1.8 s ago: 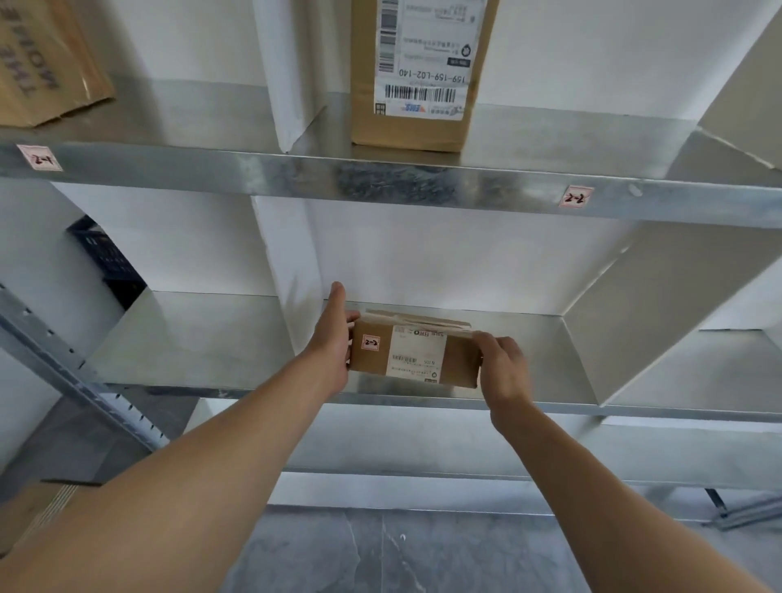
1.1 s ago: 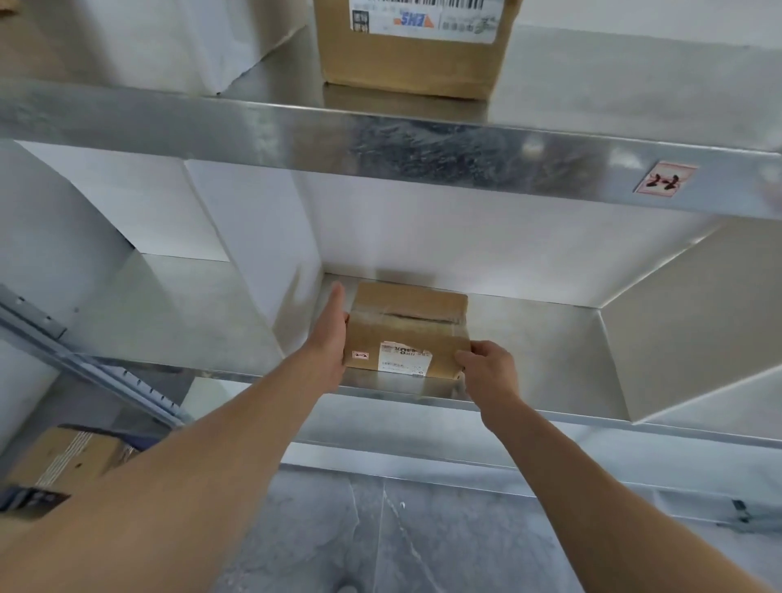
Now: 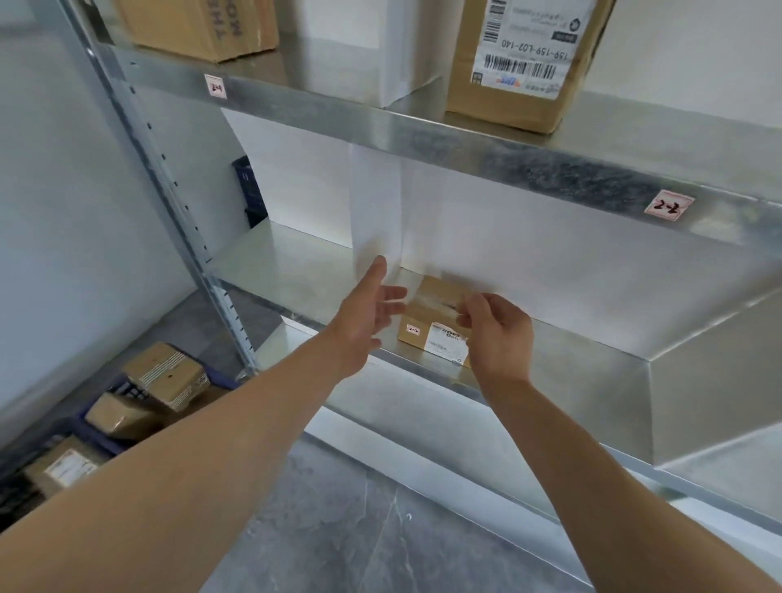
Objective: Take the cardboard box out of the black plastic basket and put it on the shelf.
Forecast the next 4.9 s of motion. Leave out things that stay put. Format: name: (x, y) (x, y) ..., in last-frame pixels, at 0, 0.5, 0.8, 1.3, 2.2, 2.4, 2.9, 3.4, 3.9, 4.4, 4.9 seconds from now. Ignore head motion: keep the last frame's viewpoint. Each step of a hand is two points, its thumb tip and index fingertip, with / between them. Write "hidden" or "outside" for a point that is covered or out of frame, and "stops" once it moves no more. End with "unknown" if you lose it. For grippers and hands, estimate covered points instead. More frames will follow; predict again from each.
tall cardboard box with white label: (67, 467) (67, 467) (67, 467) (67, 467) (67, 467) (67, 467) (67, 467) (60, 471) (24, 481) (77, 509) (77, 515)
left hand: (380, 262)/(412, 296) (77, 290)/(159, 320) outside outside outside outside outside (15, 480)/(45, 477) outside/(4, 498) (12, 526)/(38, 525) (23, 547)/(44, 549)
right hand: (470, 301)/(460, 320) (204, 310)/(226, 338) outside/(30, 359) outside outside outside (22, 462)/(40, 463) (58, 464)/(73, 463) (30, 460)/(19, 478) (71, 489)/(103, 484) (74, 499)/(62, 473)

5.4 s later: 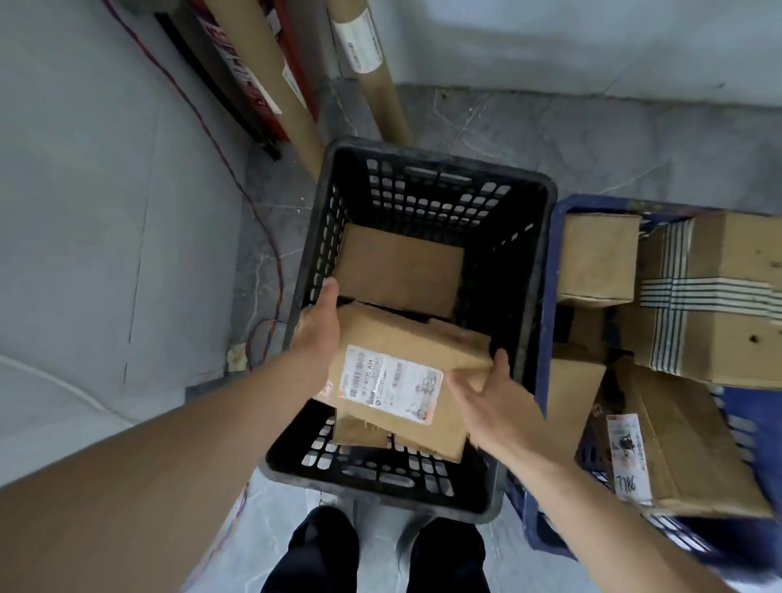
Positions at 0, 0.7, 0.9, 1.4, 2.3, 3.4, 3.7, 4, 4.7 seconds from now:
tall cardboard box with white label: (401, 381) (400, 397) (405, 389) (417, 398) (725, 289) hidden hidden hidden hidden
left hand: (332, 269)/(334, 310) (325, 314)/(339, 344) (342, 326)/(375, 350) (368, 331)/(401, 356) outside/(622, 86) unknown
right hand: (455, 367)/(504, 344) (430, 423)/(455, 350) (432, 415)/(451, 387) (430, 403)/(454, 376) outside/(691, 263) unknown

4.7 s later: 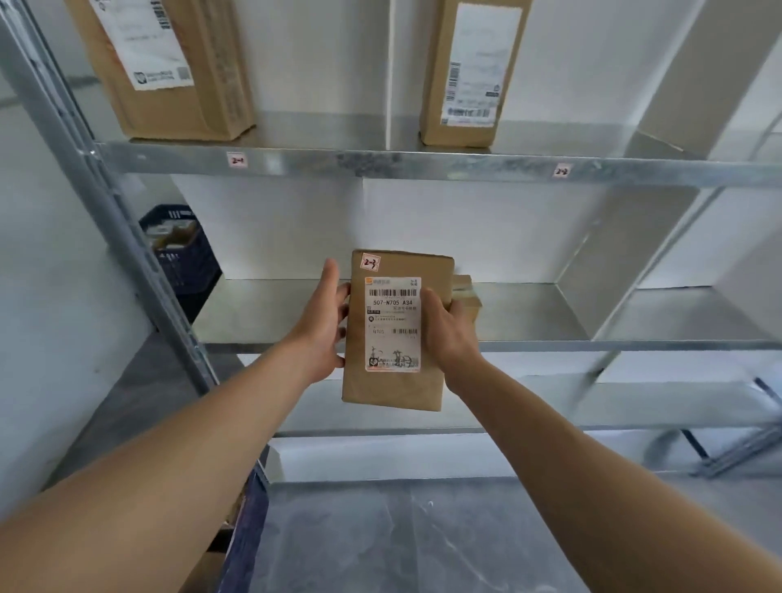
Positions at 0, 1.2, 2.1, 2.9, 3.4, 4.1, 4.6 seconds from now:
tall cardboard box with white label: (397, 330) (779, 361) (778, 298) (681, 273) (669, 276) (675, 274) (676, 277)
left hand: (332, 259)/(380, 284) (758, 266)/(774, 305) (760, 228)/(771, 260) (654, 229)/(645, 254) (650, 234)/(655, 251) (667, 233)/(643, 252) (693, 252)/(663, 274)
right hand: (428, 291)/(431, 304) outside outside (723, 260)/(703, 264) (700, 280)/(692, 271) (708, 281)/(694, 266) (730, 295)/(719, 287)

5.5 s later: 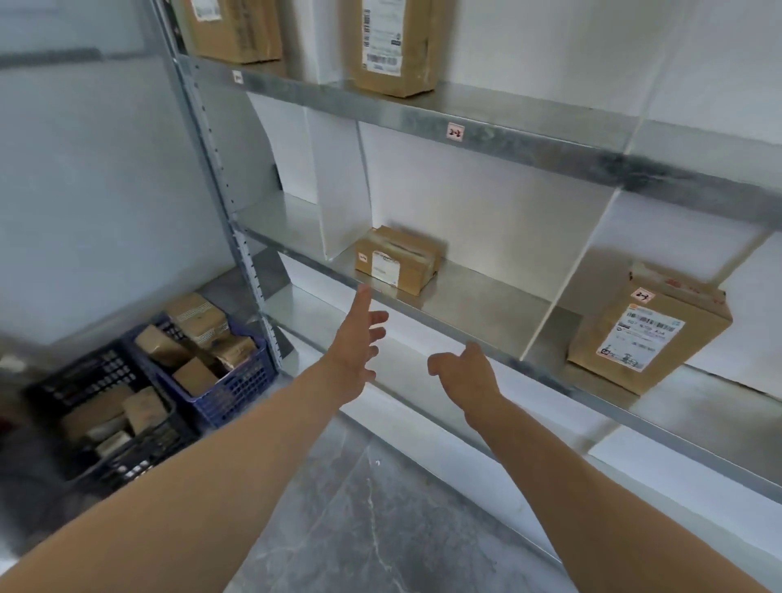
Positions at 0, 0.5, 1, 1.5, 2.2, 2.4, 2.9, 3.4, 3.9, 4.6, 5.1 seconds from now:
small narrow cardboard box with printed writing: (114, 444) (114, 444) (114, 444) (114, 444) (114, 444) (114, 444) (114, 444) (114, 444) (105, 445) (126, 398) (139, 404)
left hand: (364, 285)/(390, 314) (166, 286)/(208, 293) (1, 325)/(46, 345) outside outside outside (19, 390)/(43, 408) (64, 431)/(87, 443) (66, 430)/(91, 436) (111, 400)/(114, 403) (118, 400)/(127, 405)
right hand: (433, 363)/(463, 345) (276, 319)/(312, 292) (133, 316)/(177, 292) (42, 298)/(90, 278) (20, 284)/(45, 279) (30, 298)/(62, 292) (70, 377)/(95, 370) (88, 428)/(102, 426) (97, 430)/(110, 428) (125, 384)/(129, 383) (131, 398)/(142, 391)

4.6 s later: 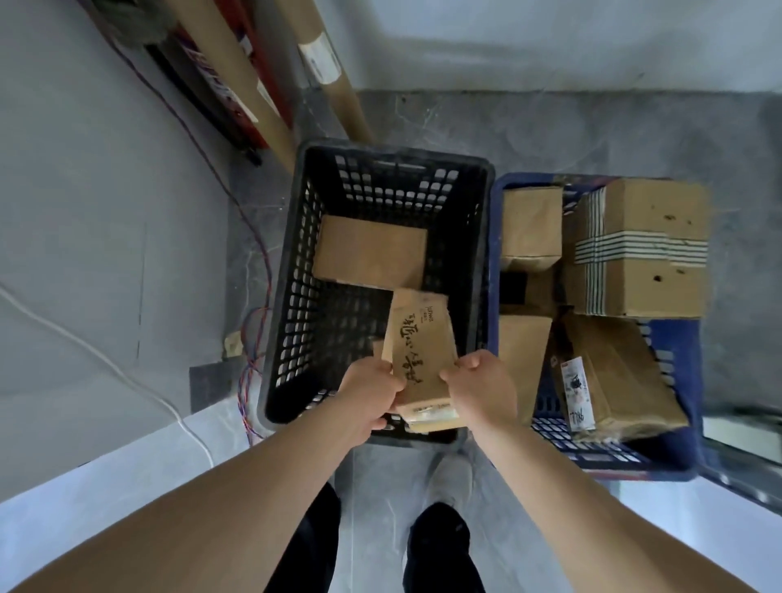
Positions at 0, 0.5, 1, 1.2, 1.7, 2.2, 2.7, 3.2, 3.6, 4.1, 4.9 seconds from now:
small narrow cardboard box with printed writing: (423, 361) (427, 370) (411, 349) (422, 337) (417, 370) (411, 365) (418, 378) (427, 362) (483, 349) hidden hidden
left hand: (404, 384)/(403, 374) (411, 366)/(414, 370) (372, 308)/(396, 334) (390, 342)/(403, 339) (388, 343)/(407, 357) (378, 329)/(404, 355) (376, 326)/(398, 343) (371, 297)/(420, 323) (360, 186)/(489, 269) unknown
right hand: (446, 366)/(453, 371) (430, 386)/(450, 367) (483, 325)/(452, 342) (471, 326)/(439, 340) (450, 355)/(435, 361) (449, 351)/(423, 369) (449, 344)/(418, 347) (474, 323)/(429, 325) (629, 256)/(490, 273) unknown

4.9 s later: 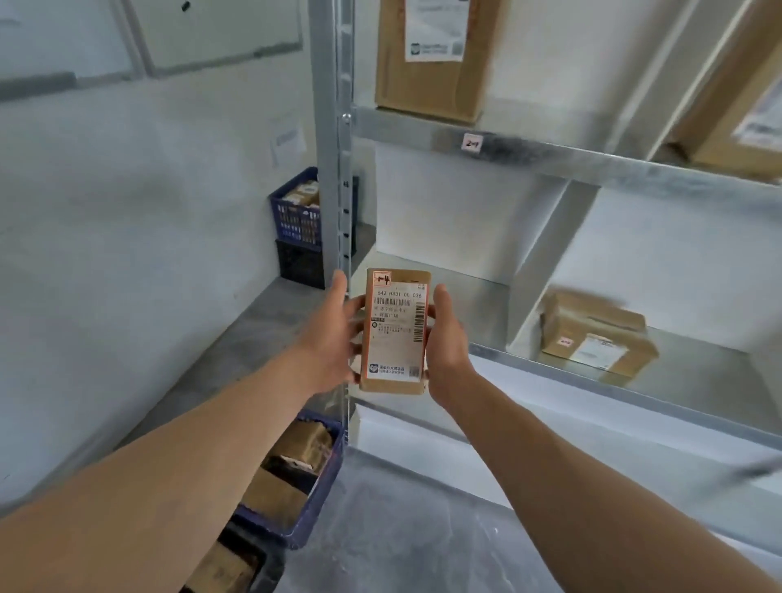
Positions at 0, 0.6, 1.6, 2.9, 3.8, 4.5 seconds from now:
small narrow cardboard box with printed writing: (396, 331) (608, 361) outside outside outside hidden
left hand: (343, 275)/(397, 302) (571, 277)/(604, 321) outside outside outside unknown
right hand: (438, 288)/(405, 308) (700, 328)/(621, 331) outside outside unknown

